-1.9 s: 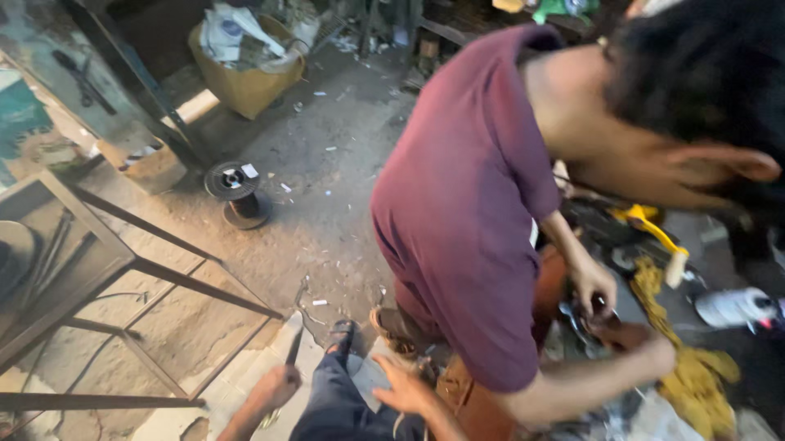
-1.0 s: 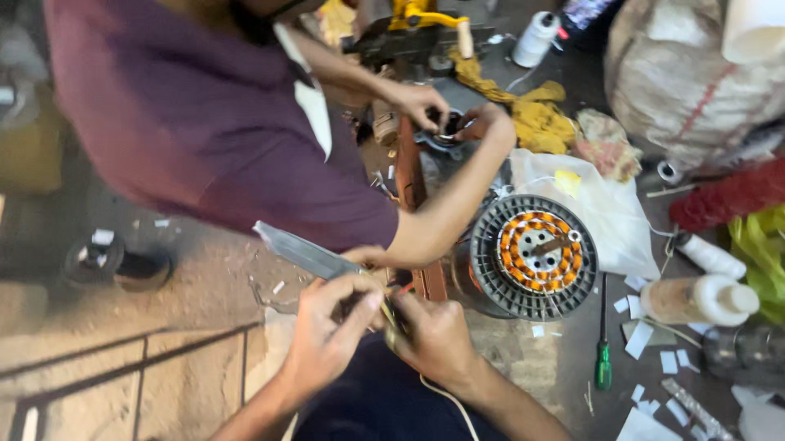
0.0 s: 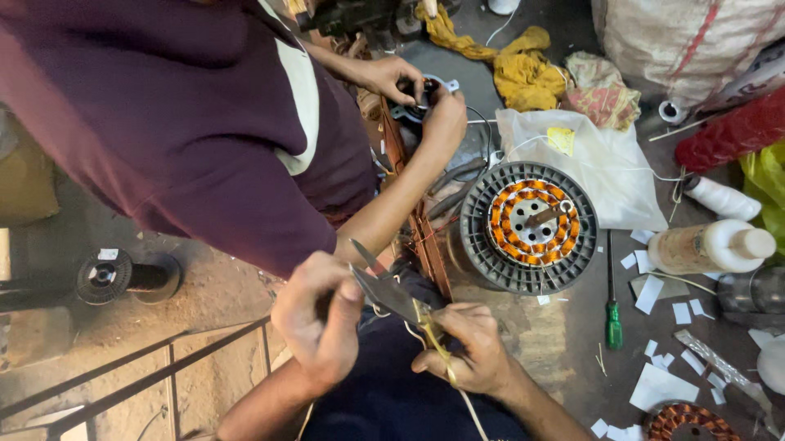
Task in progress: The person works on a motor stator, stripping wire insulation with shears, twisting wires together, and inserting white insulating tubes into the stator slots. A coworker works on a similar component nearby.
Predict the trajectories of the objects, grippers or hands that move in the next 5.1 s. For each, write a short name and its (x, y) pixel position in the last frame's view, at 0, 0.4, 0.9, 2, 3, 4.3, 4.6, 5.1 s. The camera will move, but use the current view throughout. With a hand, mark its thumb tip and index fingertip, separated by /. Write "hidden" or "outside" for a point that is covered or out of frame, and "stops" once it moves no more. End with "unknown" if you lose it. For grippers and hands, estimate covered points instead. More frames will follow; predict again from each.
brass-handled shears: (415, 312) (413, 315) (416, 299) (411, 279) (422, 296) (406, 245) (427, 234) (399, 289)
thin red wire: (358, 282) (343, 295) (362, 295) (349, 296) (399, 273) hidden (380, 229) (433, 384)
left hand: (352, 277)/(350, 270) (368, 281)/(345, 291) (378, 277)/(358, 275) (367, 280)/(344, 285) (384, 287)/(385, 272) (431, 352)/(421, 348) (464, 429)/(466, 411) (376, 258)/(391, 263)
right hand: (412, 366)/(427, 329) (409, 373)/(419, 338) (408, 348)/(426, 308) (400, 317)/(424, 299) (418, 364)/(441, 313) (415, 296)/(400, 301) (407, 307)/(410, 301) (404, 332)/(404, 319)

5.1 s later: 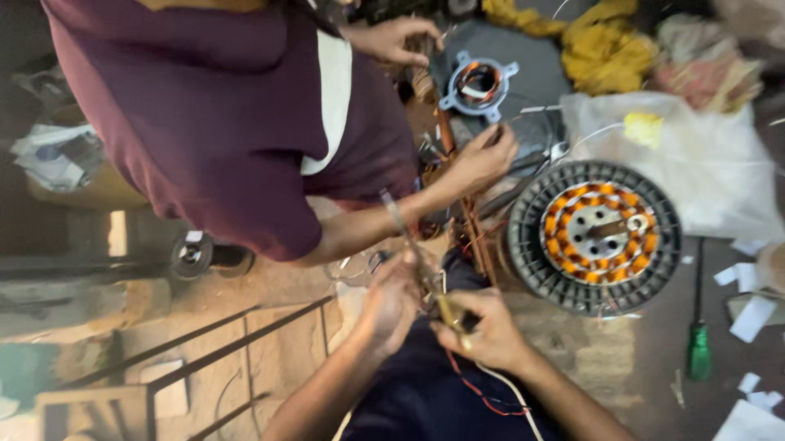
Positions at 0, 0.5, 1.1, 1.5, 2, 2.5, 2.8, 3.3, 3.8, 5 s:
brass-handled shears: (432, 284) (450, 307) (445, 299) (443, 304) (450, 300) (454, 292) (454, 288) (479, 299) (462, 294) (549, 331)
thin red wire: (469, 383) (431, 348) (422, 255) (418, 269) (427, 257) (422, 260) (418, 257) (418, 246) hidden (407, 255)
left hand: (407, 255)/(422, 259) (376, 237)/(392, 232) (406, 272)/(399, 256) (390, 262)/(395, 264) (408, 272)/(390, 275) (410, 278)/(396, 277) (407, 275)/(393, 276) (408, 258)/(402, 251) (423, 273)/(426, 263) (385, 268)/(388, 266)
right hand: (438, 328)/(438, 315) (447, 339)/(454, 319) (443, 345)/(462, 316) (440, 350)/(453, 316) (447, 359)/(459, 311) (449, 328)/(480, 311) (452, 319)/(481, 308) (462, 368)/(489, 306) (455, 353)/(477, 302) (540, 376)/(520, 288)

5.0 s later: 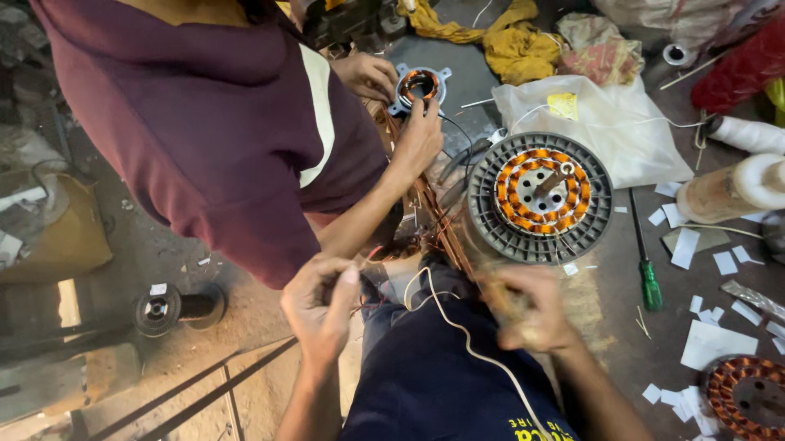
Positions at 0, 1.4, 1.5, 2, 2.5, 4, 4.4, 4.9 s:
brass-handled shears: (500, 298) (590, 266) stops
thin red wire: (370, 255) (396, 309) (410, 310) (481, 317) (628, 278) hidden hidden hidden
left hand: (351, 269)/(354, 268) (394, 300)/(391, 302) (401, 300)/(400, 303) (398, 347)/(388, 342) (315, 347)/(316, 347) (395, 309)/(394, 298) (401, 323)/(402, 315) (389, 309)/(382, 307)
right hand: (504, 346)/(479, 274) (412, 310)/(404, 298) (417, 308)/(410, 294) (568, 310)/(609, 298) (726, 229)/(729, 228) (439, 268)/(437, 272) (436, 292)/(439, 295) (425, 300)/(394, 276)

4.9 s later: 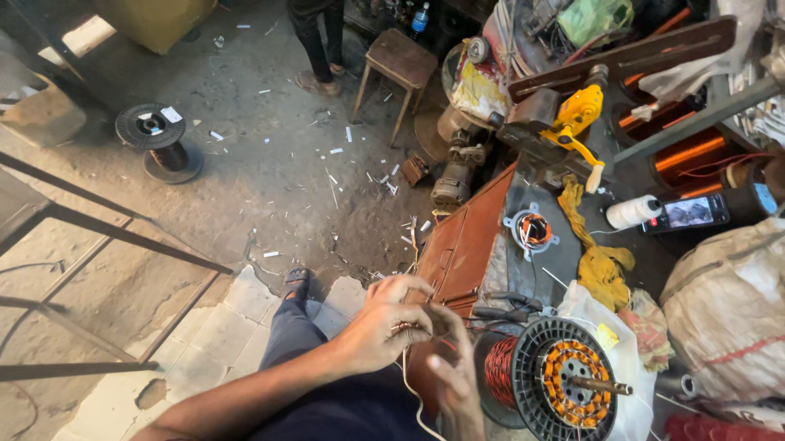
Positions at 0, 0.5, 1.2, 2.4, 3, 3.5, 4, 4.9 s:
thin red wire: hidden (370, 302) (311, 288) (411, 332) hidden hidden (417, 333) hidden
left hand: (426, 340)/(425, 334) (328, 243)/(329, 250) (165, 204)/(170, 207) (409, 324)/(408, 321) (414, 329)/(412, 332) (411, 325)/(411, 323) (418, 327)/(416, 322) (408, 339)/(406, 341)
right hand: (434, 362)/(433, 323) (405, 352)/(396, 355) (401, 340)/(397, 339) (418, 337)/(416, 336) (418, 336)/(421, 337) (421, 334)/(422, 339) (416, 337)/(434, 314) (417, 339)/(416, 345)

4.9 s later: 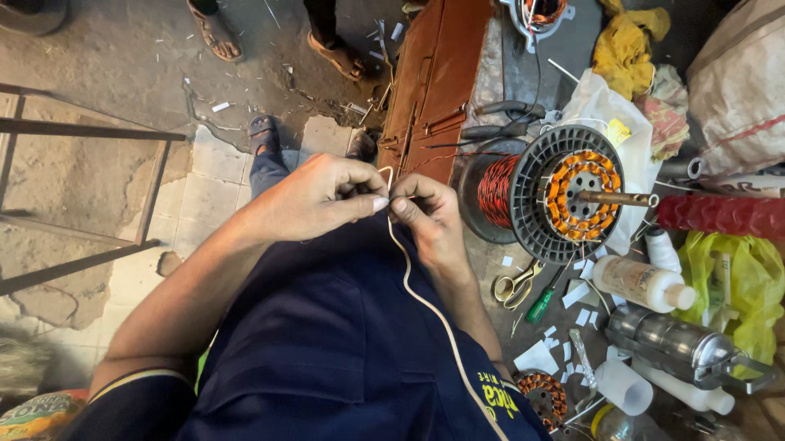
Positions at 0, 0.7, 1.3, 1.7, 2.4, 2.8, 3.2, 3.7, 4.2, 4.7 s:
thin red wire: hidden (306, 240) (274, 173) (395, 207) (400, 208) (396, 207) (399, 213) (303, 162) (396, 207) (408, 218)
left hand: (381, 204)/(381, 206) (381, 213)/(379, 220) (374, 212)/(377, 206) (373, 205)/(378, 197) (381, 204)/(386, 197) (385, 203)/(387, 197) (379, 199)/(387, 190) (378, 205)/(396, 195) stops
right hand: (393, 200)/(395, 206) (402, 205)/(407, 211) (390, 213)/(398, 207) (388, 218)/(388, 200) (424, 190)/(414, 177) (393, 198)/(405, 195) (398, 202)/(397, 190) (392, 206)/(389, 194) (399, 199)/(411, 190) (408, 221)/(442, 188)

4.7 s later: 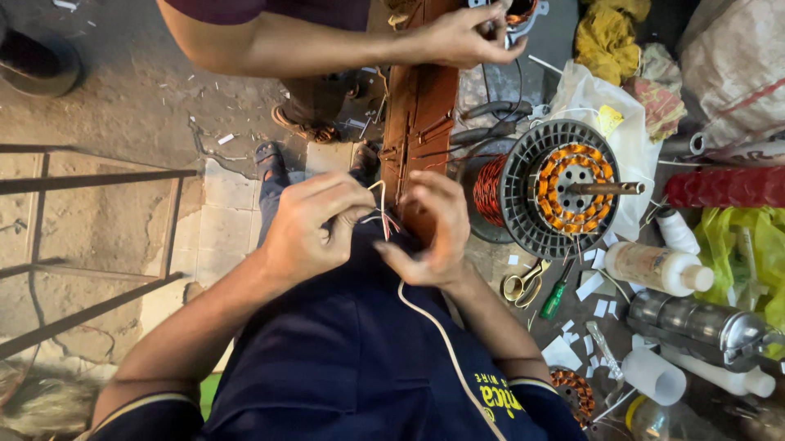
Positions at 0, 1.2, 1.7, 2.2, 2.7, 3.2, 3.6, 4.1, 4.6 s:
thin red wire: (386, 225) hidden hidden hidden (314, 256) (311, 222) (309, 197) (306, 169) (337, 251)
left hand: (358, 206)/(367, 203) (332, 209)/(335, 204) (297, 203)/(299, 197) (329, 182)/(331, 181) (395, 210)/(397, 215) (389, 214)/(395, 207) (394, 211)/(392, 210) (371, 222)/(389, 212) (378, 216)/(379, 216)
right hand: (387, 228)/(416, 192) (528, 22)/(561, 25) unknown

